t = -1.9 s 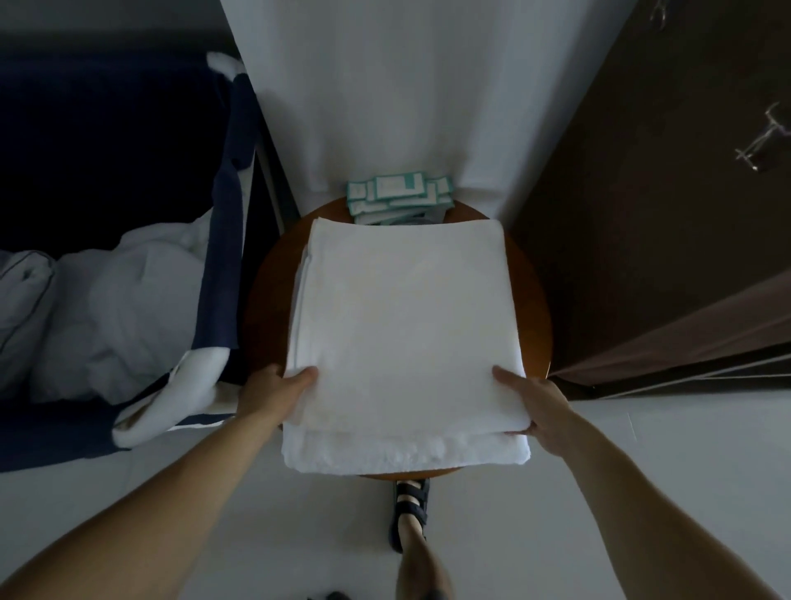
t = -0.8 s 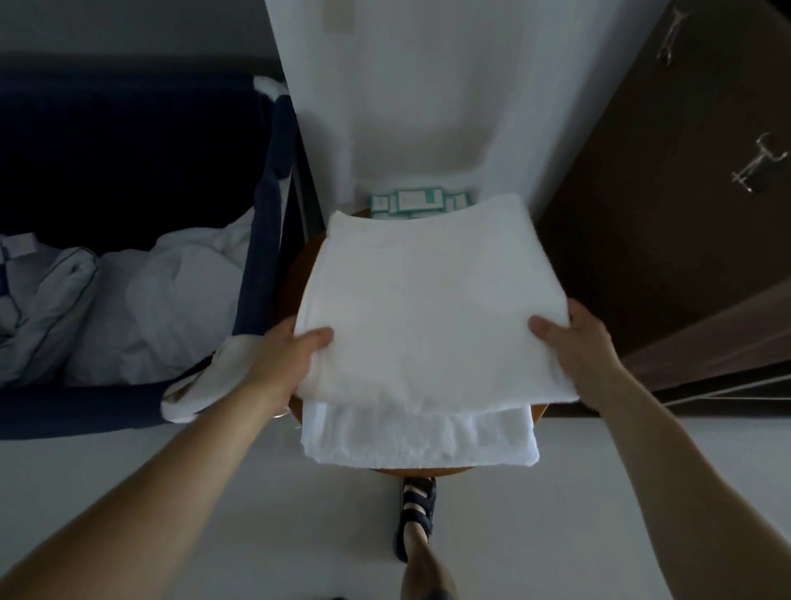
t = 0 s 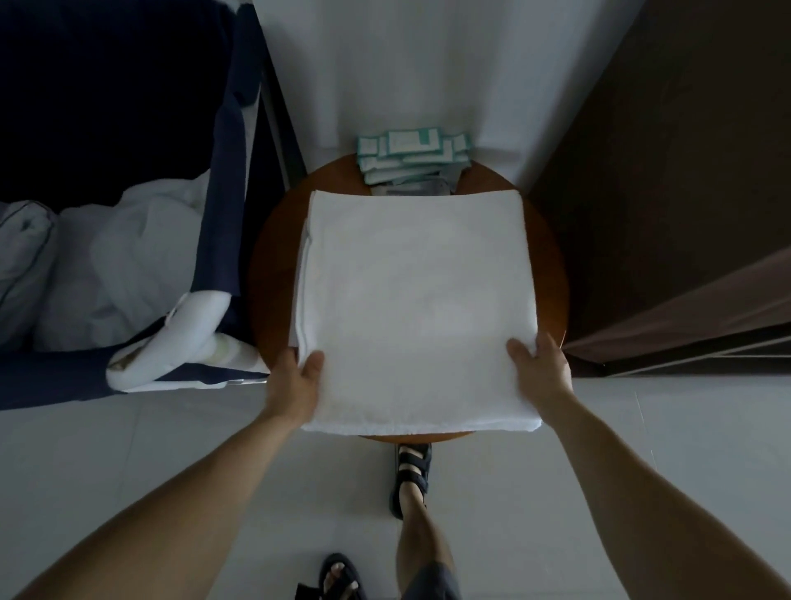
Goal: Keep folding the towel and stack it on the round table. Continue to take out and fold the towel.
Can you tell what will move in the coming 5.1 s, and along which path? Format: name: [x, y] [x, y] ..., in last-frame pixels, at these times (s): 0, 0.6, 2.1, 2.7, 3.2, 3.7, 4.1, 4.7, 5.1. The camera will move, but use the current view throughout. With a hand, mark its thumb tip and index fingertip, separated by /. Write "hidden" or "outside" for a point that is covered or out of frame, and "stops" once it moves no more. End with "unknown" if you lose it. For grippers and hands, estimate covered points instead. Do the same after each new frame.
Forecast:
white folded towel: [418, 309] [416, 308] [416, 310] [407, 257] stops
white terry towel: [148, 257] [148, 257] [148, 257] [148, 257] [148, 257] [148, 257] [148, 257] [94, 187] outside
left hand: [317, 350]/[306, 354] [337, 259]/[315, 273] [325, 344]/[281, 325] [379, 337]/[363, 298] [137, 161]/[106, 133] [95, 206]/[97, 196] [127, 240]/[131, 230] [97, 195]/[97, 137] outside
right hand: [512, 338]/[522, 341] [494, 263]/[507, 280] [514, 342]/[542, 330] [435, 322]/[449, 282] [178, 125]/[184, 71] [154, 251]/[169, 200] [198, 301]/[202, 262] [75, 167]/[91, 143] outside

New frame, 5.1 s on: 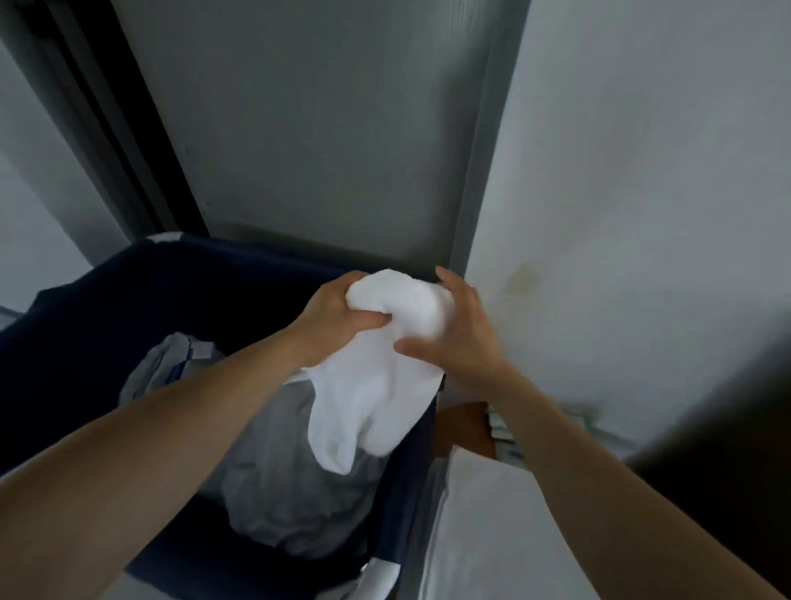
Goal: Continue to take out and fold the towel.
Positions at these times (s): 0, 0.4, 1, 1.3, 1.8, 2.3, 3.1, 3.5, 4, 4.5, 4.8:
white terry towel: [377, 365] [518, 323] [692, 431] [688, 533] [696, 548] [743, 494] [708, 558] [625, 567] outside [691, 599] outside
left hand: [388, 316]/[384, 284] [542, 172]/[526, 167] [739, 223]/[660, 232] [773, 413]/[727, 380] [776, 365]/[740, 399] [689, 483]/[607, 391] [646, 404]/[626, 416] [730, 412]/[721, 432] [717, 490]/[691, 478] [581, 443]/[572, 439] [735, 396]/[724, 399]
right hand: [393, 341]/[434, 268] [525, 378]/[563, 274] [762, 417]/[741, 364] outside/[773, 415] [674, 500]/[771, 381] outside outside outside/[681, 529] [653, 497]/[658, 458] [781, 404]/outside [751, 495]/[755, 438]

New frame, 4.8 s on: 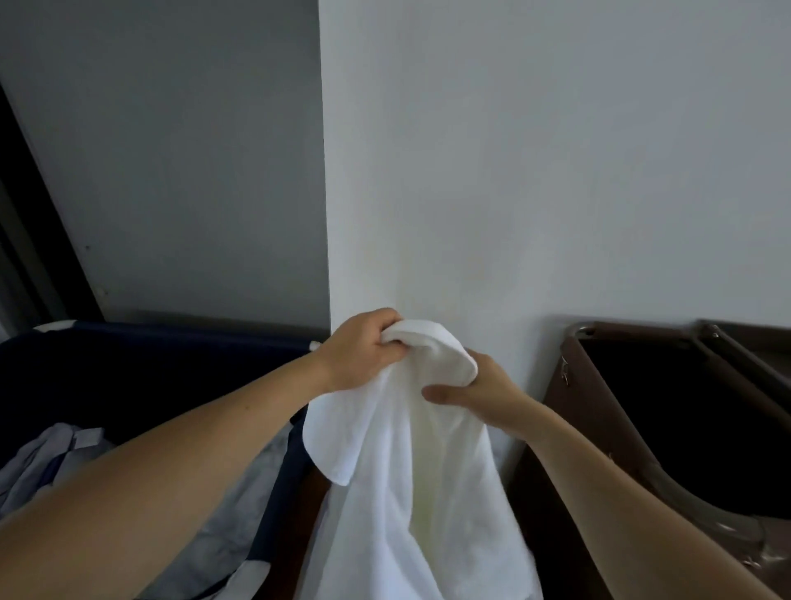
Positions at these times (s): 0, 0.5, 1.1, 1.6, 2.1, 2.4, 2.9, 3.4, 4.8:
white terry towel: [414, 476] [427, 469] [402, 501] [415, 468] [401, 489] [405, 497] [406, 502] [405, 499] [407, 463]
left hand: [402, 343]/[399, 346] [356, 369]/[350, 362] [408, 376]/[403, 363] [404, 367]/[407, 366] [396, 358]/[411, 345] [403, 368]/[417, 375] [403, 372]/[418, 385] [412, 380]/[424, 381] [419, 333]/[437, 340]
right hand: [424, 397]/[426, 368] [476, 339]/[474, 328] [396, 420]/[389, 378] [435, 366]/[437, 365] [445, 378]/[432, 370] [430, 381]/[429, 381] [410, 391]/[415, 389] [419, 378]/[420, 373] [423, 324]/[430, 330]

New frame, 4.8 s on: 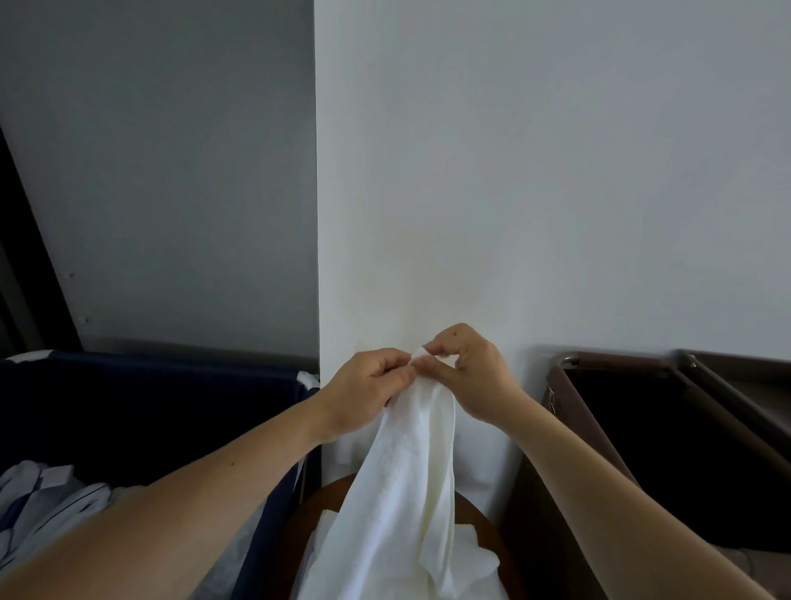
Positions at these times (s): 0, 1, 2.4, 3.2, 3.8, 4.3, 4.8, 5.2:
white terry towel: [398, 501] [425, 467] [444, 446] [430, 448] [449, 351] [388, 391] [415, 440] [427, 449]
left hand: [410, 367]/[427, 374] [410, 383]/[396, 409] [362, 417]/[364, 425] [367, 309]/[365, 331] [422, 130]/[417, 163] [416, 235]/[408, 258] [369, 387]/[377, 340] [331, 386]/[327, 401]
right hand: [413, 359]/[420, 364] [477, 234]/[478, 249] [551, 203]/[550, 220] [502, 264]/[508, 266] [453, 106]/[466, 123] [438, 222]/[450, 234] [502, 248]/[508, 263] [533, 275]/[537, 292]

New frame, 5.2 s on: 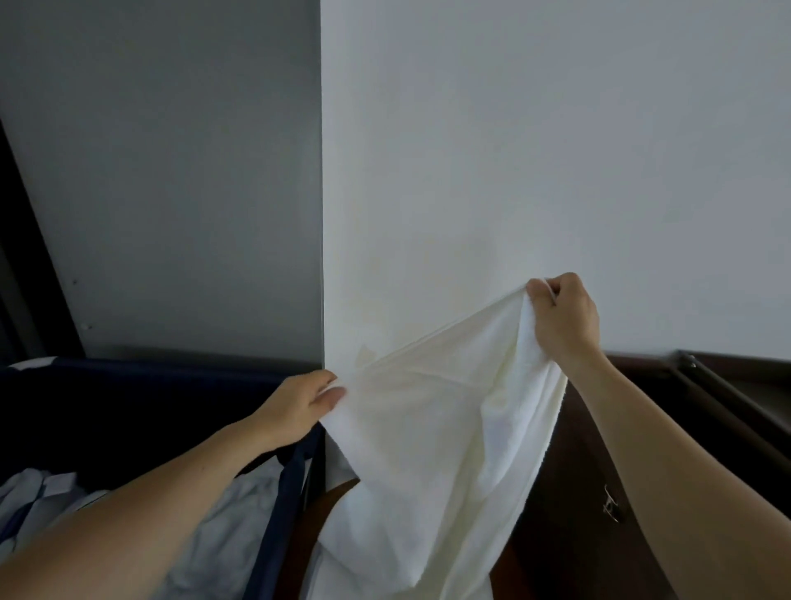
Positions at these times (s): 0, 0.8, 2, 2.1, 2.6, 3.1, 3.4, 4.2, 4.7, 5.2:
white terry towel: [439, 452] [437, 479] [432, 473] [427, 448] [444, 386] [410, 417] [396, 415] [383, 426] [392, 391] [423, 388]
left hand: [342, 390]/[338, 405] [376, 336]/[375, 356] [438, 339]/[446, 347] [436, 300]/[450, 306] [441, 173]/[452, 188] [391, 226]/[388, 241] [369, 231]/[365, 248] [332, 254]/[335, 270] [279, 194]/[288, 202] [257, 146]/[261, 162]
right hand: [539, 280]/[543, 295] [494, 335]/[499, 348] [465, 367]/[446, 319] [461, 361]/[439, 328] [496, 275]/[490, 252] [482, 384]/[486, 363] [496, 403]/[499, 372] [504, 406]/[521, 410] [519, 271]/[538, 279] [582, 170]/[589, 191]

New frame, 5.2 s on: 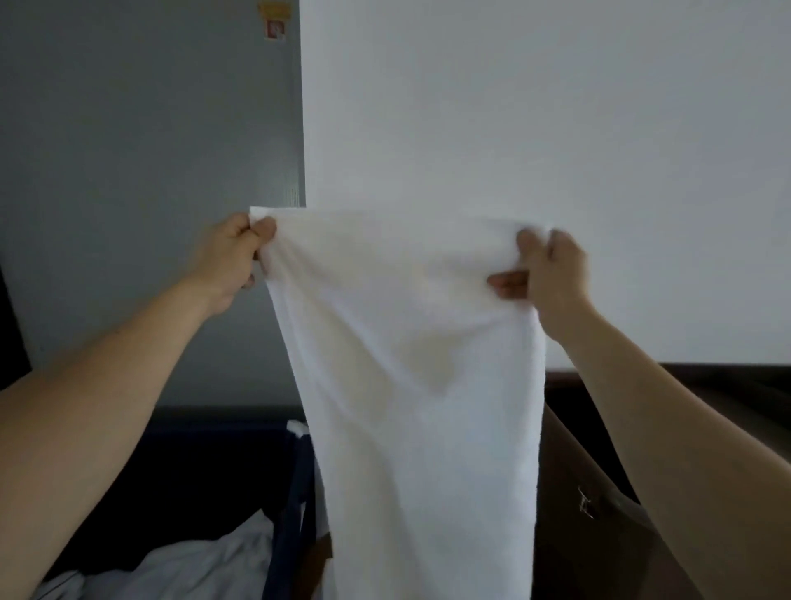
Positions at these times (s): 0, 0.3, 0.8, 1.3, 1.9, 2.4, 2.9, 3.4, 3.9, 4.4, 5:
white terry towel: [420, 408] [438, 434] [435, 472] [420, 406] [440, 427] outside outside outside outside outside outside
left hand: [269, 219]/[273, 231] [282, 248]/[292, 254] [278, 284]/[288, 293] [304, 233]/[308, 244] [276, 304]/[283, 316] outside [314, 590]/outside outside [336, 577]/[325, 576] outside outside
right hand: [524, 229]/[531, 244] [561, 233]/[559, 251] [543, 283]/[540, 300] [524, 242]/[526, 256] [574, 312]/[577, 331] outside [532, 586]/outside outside [475, 573]/[482, 576] outside outside

